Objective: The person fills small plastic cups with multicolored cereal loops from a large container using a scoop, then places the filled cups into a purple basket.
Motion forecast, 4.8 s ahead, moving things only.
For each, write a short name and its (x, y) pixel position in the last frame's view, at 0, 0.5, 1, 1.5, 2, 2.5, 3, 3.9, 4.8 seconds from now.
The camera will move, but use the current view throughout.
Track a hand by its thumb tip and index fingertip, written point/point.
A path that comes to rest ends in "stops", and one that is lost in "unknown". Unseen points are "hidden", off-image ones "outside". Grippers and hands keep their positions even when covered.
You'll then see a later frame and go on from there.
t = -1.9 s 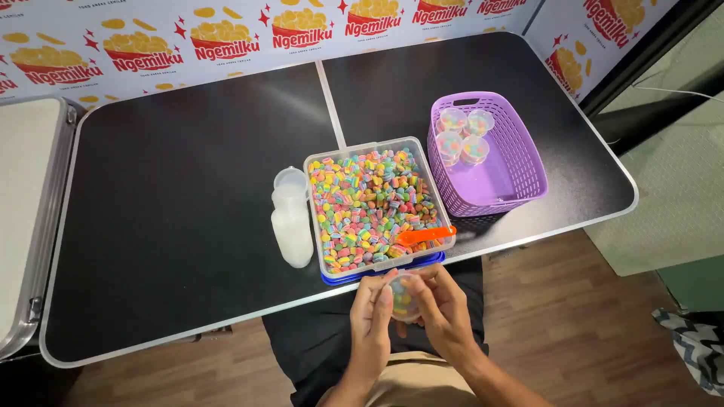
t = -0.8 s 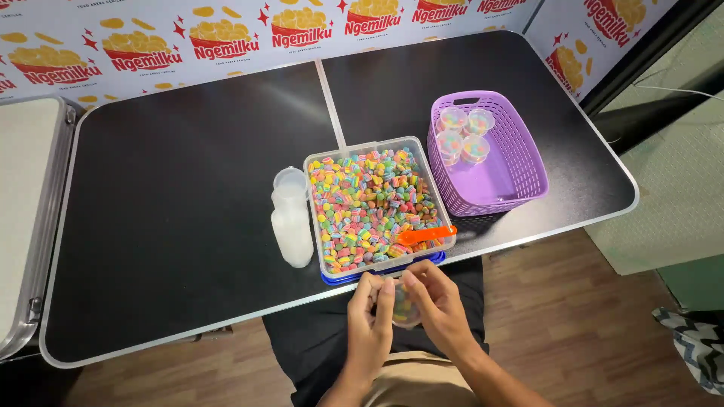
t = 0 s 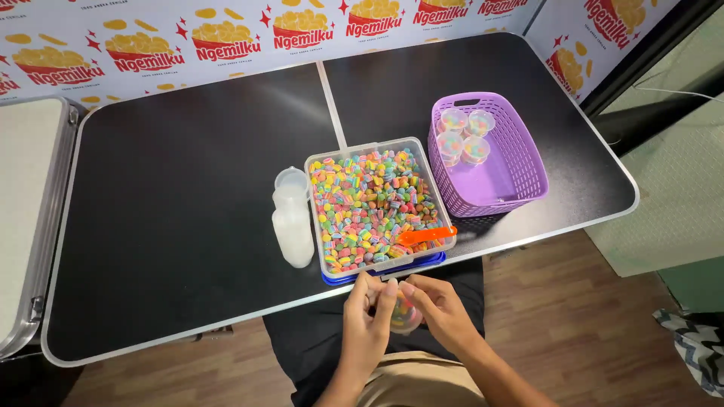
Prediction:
clear lidded cup of cereal: (403, 309) (394, 309) (393, 306) (392, 306) (398, 309) (401, 309) (407, 306) (409, 300) (409, 293)
left hand: (394, 286)/(386, 306) (383, 284)/(372, 308) (379, 281)/(369, 305) (379, 282)/(371, 305) (383, 284)/(385, 308) (385, 289)/(383, 309) (388, 286)/(382, 311) (390, 288)/(405, 286) (399, 307)/(399, 286)
right hand: (403, 284)/(411, 313) (402, 294)/(411, 320) (386, 328)/(375, 318) (404, 300)/(394, 322) (406, 290)/(402, 319) (407, 278)/(414, 312) (407, 278)/(420, 310) (416, 272)/(412, 305) (428, 300)/(407, 288)

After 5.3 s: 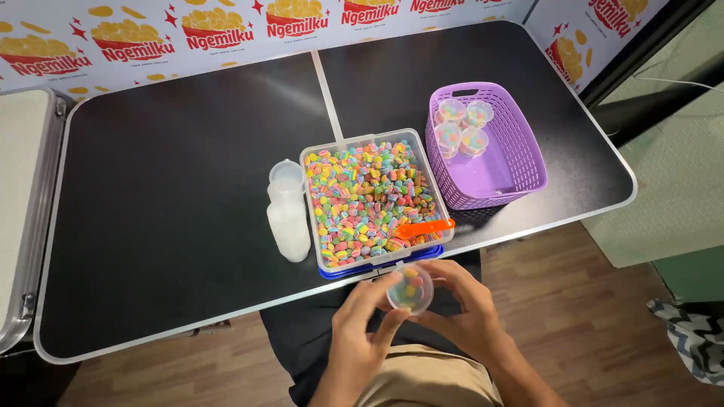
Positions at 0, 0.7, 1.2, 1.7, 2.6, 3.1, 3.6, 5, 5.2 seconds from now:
clear lidded cup of cereal: (409, 289) (417, 291) (426, 283) (499, 175) (482, 135) stops
left hand: (402, 310)/(406, 280) (402, 317)/(423, 312) (385, 303)/(368, 313) (349, 278)/(356, 254) (306, 264)/(303, 259) (294, 252)/(285, 240) (293, 229)/(284, 221) (279, 215)/(275, 222) (283, 217)/(276, 224)
right hand: (409, 314)/(421, 265) (414, 315)/(421, 268) (417, 310)/(434, 262) (485, 193)/(512, 146) (474, 153)/(487, 128) (479, 146)/(487, 124) (493, 150)/(509, 118) (435, 231)/(445, 220) (435, 232)/(444, 225)

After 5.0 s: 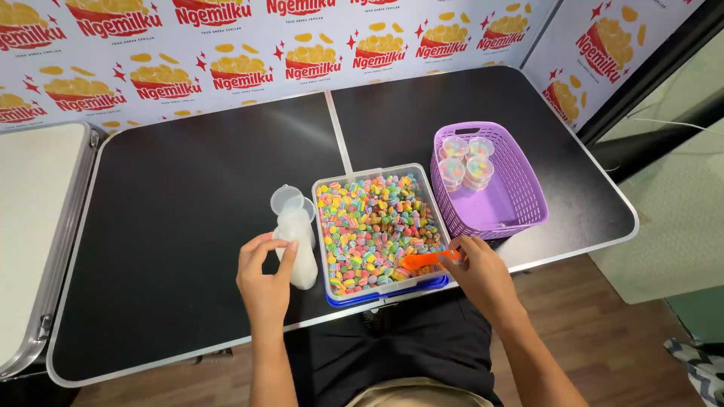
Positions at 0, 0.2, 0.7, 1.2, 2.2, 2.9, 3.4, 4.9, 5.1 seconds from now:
left hand: (294, 242)/(289, 249) (296, 245)/(290, 251) (304, 242)/(295, 247) (300, 240)/(296, 246) (310, 246)/(306, 249) (306, 236)/(301, 239) (290, 235)/(288, 241) (310, 240)/(307, 242) (323, 243)/(320, 244)
right hand: (440, 261)/(449, 251) (440, 262)/(449, 256) (435, 264)/(445, 261) (432, 266)/(440, 263) (432, 266)/(442, 258) (432, 257)/(434, 248) stops

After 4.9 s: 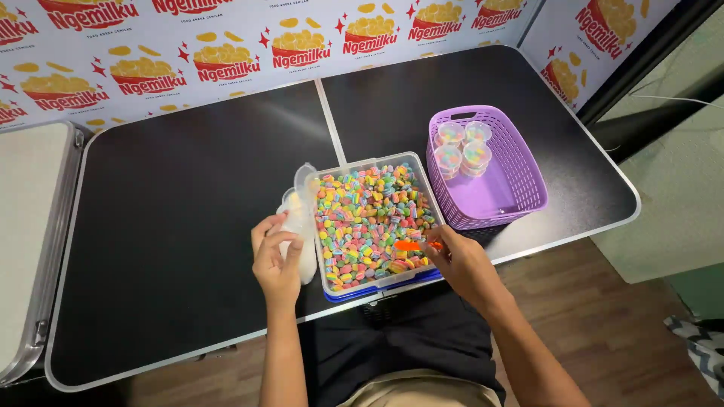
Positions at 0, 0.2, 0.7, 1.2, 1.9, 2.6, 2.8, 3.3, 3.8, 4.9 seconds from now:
orange plastic scoop: (417, 245) (417, 246) (418, 245) (416, 243) (411, 242) (412, 244) (412, 243) (413, 245) (413, 245) (388, 240)
clear cup with hinged lid: hidden hidden hidden hidden hidden hidden hidden (279, 254) (277, 254) (309, 284)
stack of empty plastic cups: (297, 240) (299, 239) (297, 238) (292, 241) (291, 241) (287, 243) (287, 243) (286, 246) (286, 245) (280, 243)
left hand: (302, 237)/(299, 239) (316, 240)/(313, 241) (309, 244)/(306, 245) (303, 252)/(299, 254) (304, 260)/(298, 260) (292, 265)/(289, 264) (294, 266)/(290, 264) (278, 281)/(274, 280) (264, 282)/(266, 277) (327, 304)/(294, 281)
right hand: (426, 248)/(426, 239) (425, 246)/(426, 238) (426, 248)/(427, 238) (422, 239)/(421, 233) (419, 239)/(415, 233) (421, 241)/(419, 235) (420, 241)/(418, 236) (421, 241)/(419, 235) (422, 242)/(419, 238) (391, 234)/(393, 236)

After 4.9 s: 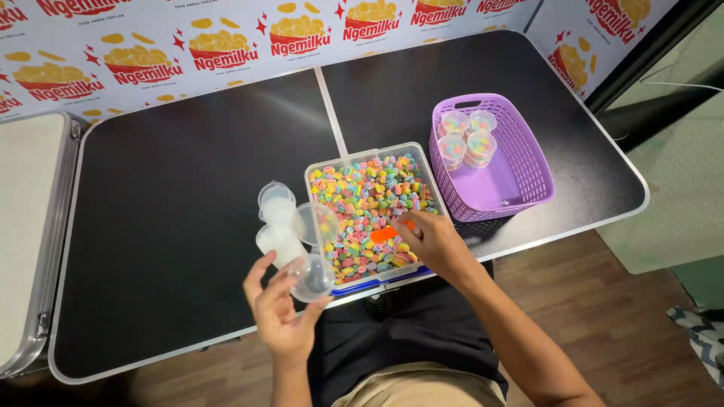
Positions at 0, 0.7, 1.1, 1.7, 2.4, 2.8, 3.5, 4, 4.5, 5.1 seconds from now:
orange plastic scoop: (391, 232) (371, 233) (365, 220) (362, 224) (359, 222) (364, 224) (361, 228) (360, 228) (368, 222) (361, 261)
clear cup with hinged lid: (311, 277) (318, 281) (320, 279) (323, 279) (322, 277) (325, 276) (327, 276) (327, 276) (335, 275) (341, 272)
left hand: (329, 298)/(296, 275) (342, 293)/(299, 270) (344, 292)/(302, 271) (347, 289)/(306, 269) (346, 287)/(306, 268) (349, 285)/(311, 267) (351, 285)/(312, 266) (349, 284)/(314, 265) (357, 280)/(321, 264) (364, 281)/(330, 262)
right hand: (394, 226)/(396, 227) (380, 229)/(381, 220) (367, 216)/(371, 214) (370, 220)/(370, 215) (370, 227)/(366, 213) (371, 211)/(377, 218) (367, 211)/(377, 223) (366, 207)/(388, 218) (381, 202)/(393, 221) (368, 245)/(383, 258)

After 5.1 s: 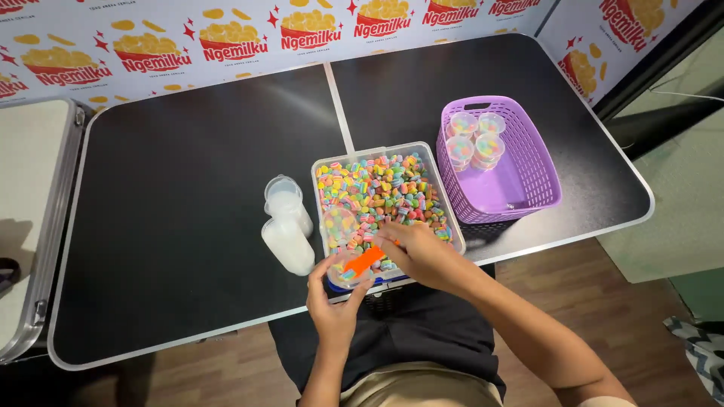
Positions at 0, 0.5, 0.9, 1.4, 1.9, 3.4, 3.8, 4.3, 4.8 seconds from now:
orange plastic scoop: (366, 259) (364, 271) (366, 277) (370, 276) (370, 274) (405, 190) (406, 190) (406, 199) (377, 253)
right hand: (374, 242)/(388, 256) (377, 277)/(376, 268) (383, 283)/(383, 272) (387, 280)/(395, 273) (389, 276)/(389, 266) (424, 182)/(435, 201) (425, 185)/(439, 200) (424, 191)/(444, 206) (388, 244)/(386, 255)

